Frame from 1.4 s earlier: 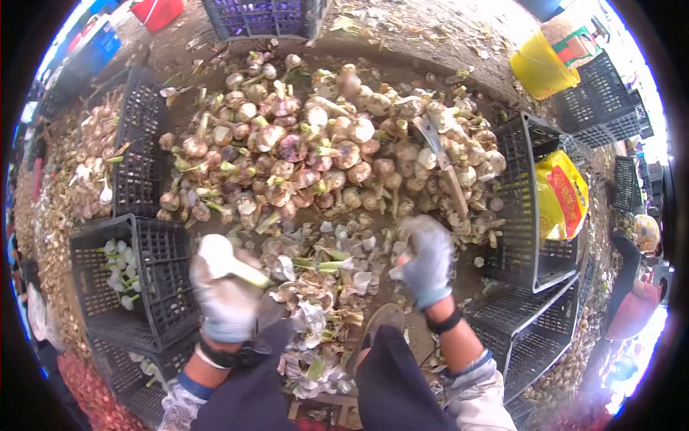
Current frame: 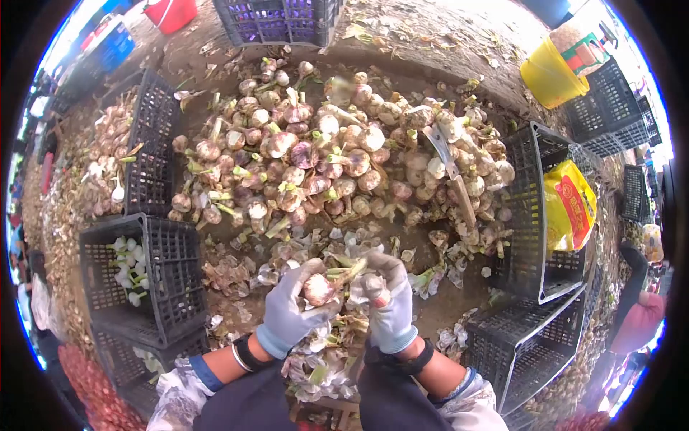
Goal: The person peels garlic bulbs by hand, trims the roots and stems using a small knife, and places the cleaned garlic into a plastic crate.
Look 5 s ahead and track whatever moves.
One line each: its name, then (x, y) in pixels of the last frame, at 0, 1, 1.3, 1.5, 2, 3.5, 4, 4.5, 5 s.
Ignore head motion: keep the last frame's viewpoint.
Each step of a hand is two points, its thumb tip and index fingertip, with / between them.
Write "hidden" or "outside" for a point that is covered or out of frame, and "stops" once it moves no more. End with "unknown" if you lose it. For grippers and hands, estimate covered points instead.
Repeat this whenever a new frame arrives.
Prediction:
garlic bulb with green stem: (318, 289) (318, 296) (315, 292) (313, 295) (319, 290) (338, 303) (338, 303) (334, 307) (345, 313)
left hand: (336, 305)/(317, 264) (340, 318)/(316, 269) (335, 313)/(314, 269) (330, 312)/(319, 271) (327, 308)/(314, 268) (320, 309)/(317, 294) (322, 312)/(317, 298) (299, 291)/(300, 293) (243, 255)/(255, 261)
right hand: (365, 277)/(372, 260) (337, 301)/(327, 277) (333, 305)/(329, 281) (340, 307)/(331, 288) (342, 300)/(340, 284) (333, 320)/(345, 292) (334, 322)/(345, 288) (350, 324)/(336, 284) (372, 308)/(331, 290)

